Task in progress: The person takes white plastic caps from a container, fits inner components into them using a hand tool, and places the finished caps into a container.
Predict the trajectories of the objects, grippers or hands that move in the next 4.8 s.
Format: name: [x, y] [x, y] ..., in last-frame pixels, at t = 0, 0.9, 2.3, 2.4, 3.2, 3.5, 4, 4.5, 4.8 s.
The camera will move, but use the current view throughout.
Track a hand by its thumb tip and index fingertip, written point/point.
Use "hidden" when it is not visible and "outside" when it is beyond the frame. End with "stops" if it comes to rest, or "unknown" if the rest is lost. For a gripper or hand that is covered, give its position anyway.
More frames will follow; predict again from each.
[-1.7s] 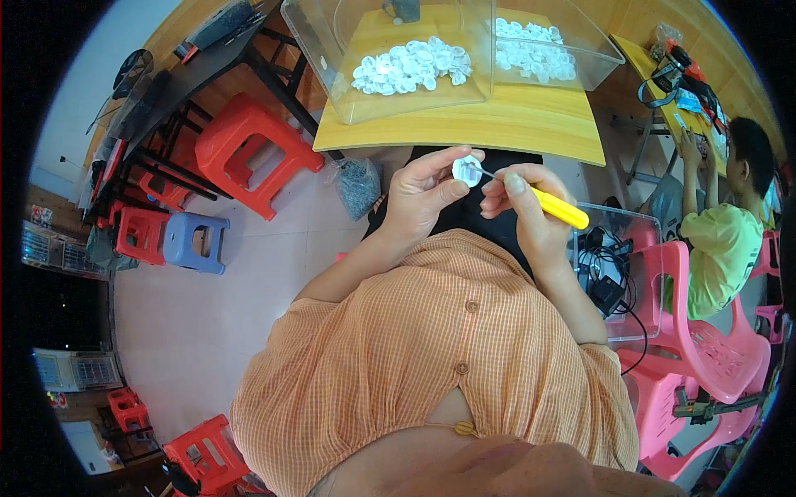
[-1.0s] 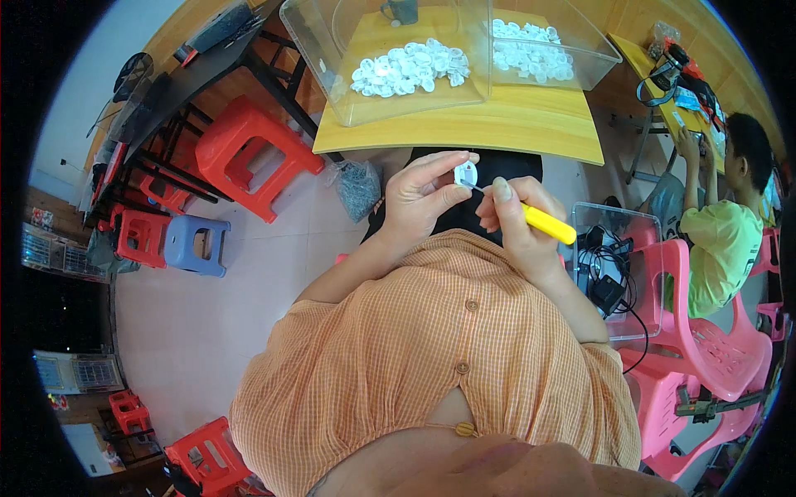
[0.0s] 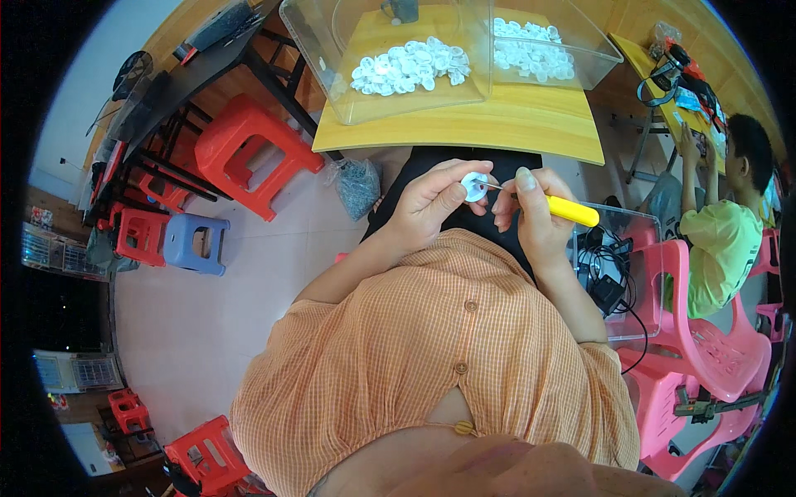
yellow-handled screwdriver: [557, 206] [553, 204] [567, 209] [567, 210] [573, 212] [560, 207] [547, 209] [542, 217] [548, 211]
white plastic cap: [474, 186] [471, 187] [485, 173] [485, 173] [478, 167] [479, 171] [475, 171] stops
left hand: [465, 190]/[488, 168] [466, 190]/[485, 170] [481, 191]/[486, 154] [482, 191]/[486, 153] [472, 178]/[474, 149] [473, 180]/[475, 154] [472, 182]/[468, 157] stops
right hand: [522, 178]/[513, 193] [519, 176]/[510, 193] [537, 178]/[523, 190] [538, 178]/[524, 190] [541, 179]/[530, 192] [528, 177]/[516, 188] [514, 179]/[504, 190] [508, 185]/[498, 191] [516, 181]/[507, 192]

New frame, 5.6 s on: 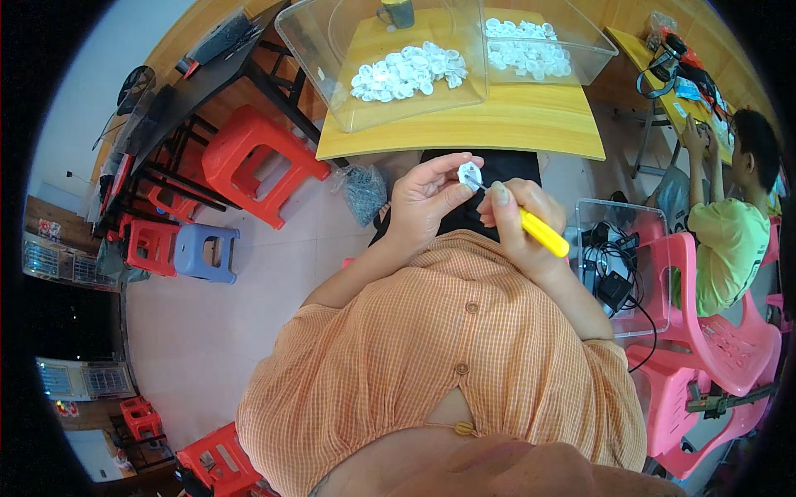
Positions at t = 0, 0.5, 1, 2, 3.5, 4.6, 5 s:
yellow-handled screwdriver: [530, 222] [516, 231] [539, 223] [533, 209] [579, 171] [556, 181] [557, 183]
white plastic cap: hidden hidden hidden hidden hidden [447, 80] [485, 155]
left hand: [468, 190]/[468, 157] [465, 191]/[465, 157] [454, 179]/[457, 149] [458, 174]/[465, 151] [482, 69]/[484, 54] [440, 82]/[451, 71] [490, 179]/[497, 138]
right hand: [494, 194]/[494, 203] [482, 201]/[490, 208] [498, 199]/[500, 205] [499, 181]/[496, 188] [558, 146]/[549, 155] [527, 156]/[522, 167] [528, 159]/[521, 173]

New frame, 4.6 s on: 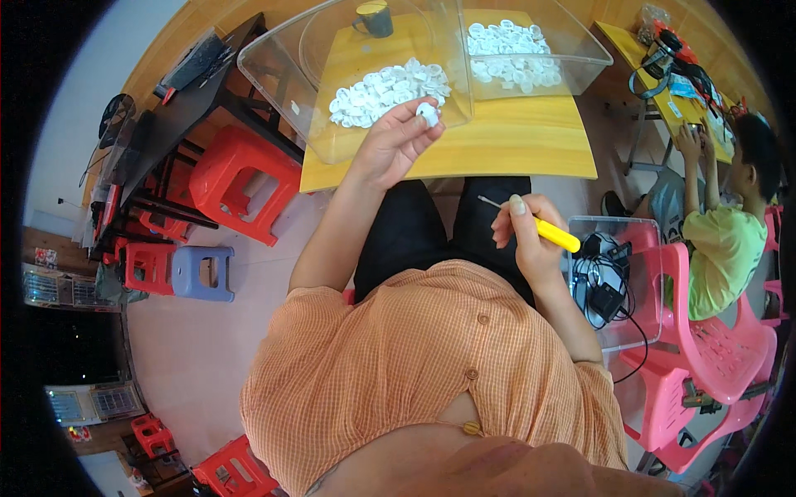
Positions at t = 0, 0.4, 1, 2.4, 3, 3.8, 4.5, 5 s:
yellow-handled screwdriver: [544, 229] [543, 239] [528, 233] [549, 252] [556, 249] [560, 247] [557, 249] [552, 253]
white plastic cap: [428, 114] [469, 214] [479, 224] [463, 216] stops
left hand: [419, 119]/[431, 103] [473, 238]/[481, 195] [461, 235]/[482, 202] [458, 230]/[468, 197] [460, 231]/[475, 200] stops
right hand: [514, 203]/[509, 213] [513, 218]/[506, 228] [491, 224]/[490, 244] [519, 225]/[502, 231] [525, 223]/[506, 228] [535, 221]/[511, 226] [528, 221]/[508, 229] [518, 223]/[504, 237]

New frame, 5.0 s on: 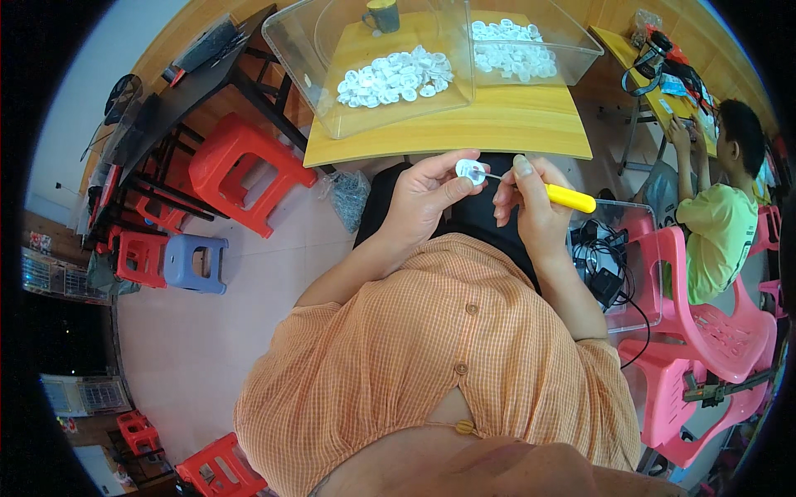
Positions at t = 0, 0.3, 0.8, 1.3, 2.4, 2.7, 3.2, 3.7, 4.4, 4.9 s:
white plastic cap: [470, 171] [471, 173] [472, 173] [473, 174] [471, 177] [474, 180] [474, 182] [476, 182] [475, 180] [479, 185]
left hand: [470, 182]/[475, 153] [471, 189]/[475, 154] [472, 188]/[475, 154] [471, 187]/[474, 155] [466, 190]/[476, 154] [468, 192]/[480, 158] [469, 195]/[481, 160] [471, 196]/[481, 160] [470, 192]/[481, 157] [474, 200]/[484, 163]
right hand: [522, 164]/[508, 181] [522, 164]/[509, 181] [520, 166]/[509, 185] [521, 164]/[506, 181] [539, 174]/[519, 186] stops

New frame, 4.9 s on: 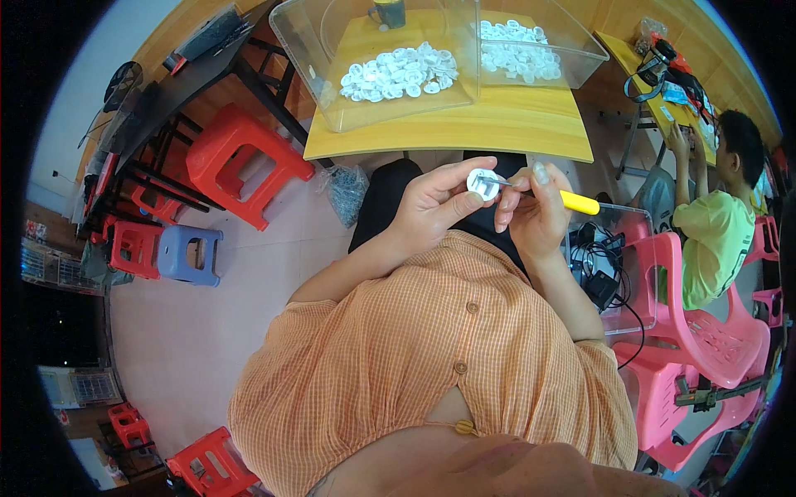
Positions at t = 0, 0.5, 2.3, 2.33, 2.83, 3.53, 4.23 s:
yellow-handled screwdriver: [566, 199] [556, 210] [553, 205] [554, 206] [543, 200] [559, 194] [551, 186]
left hand: [478, 199]/[490, 162] [476, 190]/[482, 152] [477, 190]/[487, 158] [477, 190]/[487, 159] [477, 190]/[483, 159] [463, 181]/[483, 161] [471, 192]/[483, 164]
right hand: [546, 173]/[523, 186] [533, 179]/[514, 186] [522, 172]/[508, 192] [522, 170]/[508, 192] [516, 165]/[503, 189] [533, 163]/[513, 183] [523, 154]/[507, 178]

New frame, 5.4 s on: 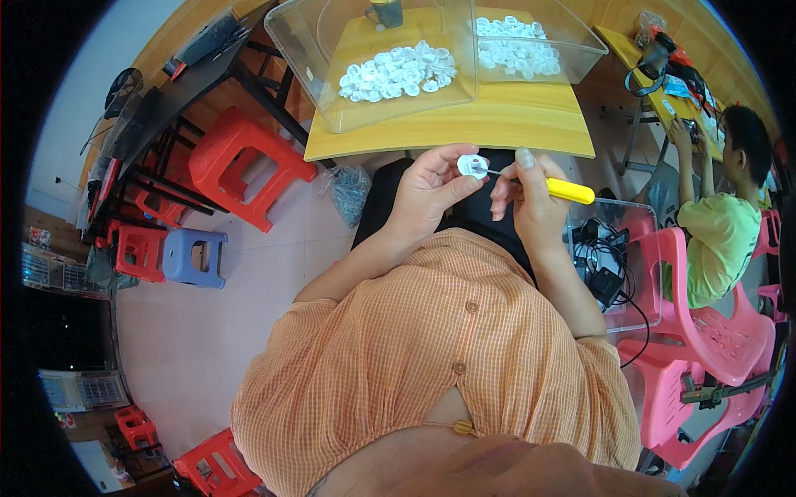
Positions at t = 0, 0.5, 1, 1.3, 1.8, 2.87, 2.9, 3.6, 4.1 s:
yellow-handled screwdriver: [555, 188] [549, 194] [537, 208] [532, 212] [545, 201] [541, 212] [541, 212] [539, 213] [547, 204]
right hand: [525, 156]/[508, 175] [514, 162]/[502, 183] [500, 175]/[493, 190] [497, 178]/[493, 192] [509, 167]/[499, 189] [502, 178]/[497, 193] [501, 179]/[497, 193] [501, 179]/[498, 196] [510, 173]/[500, 191]

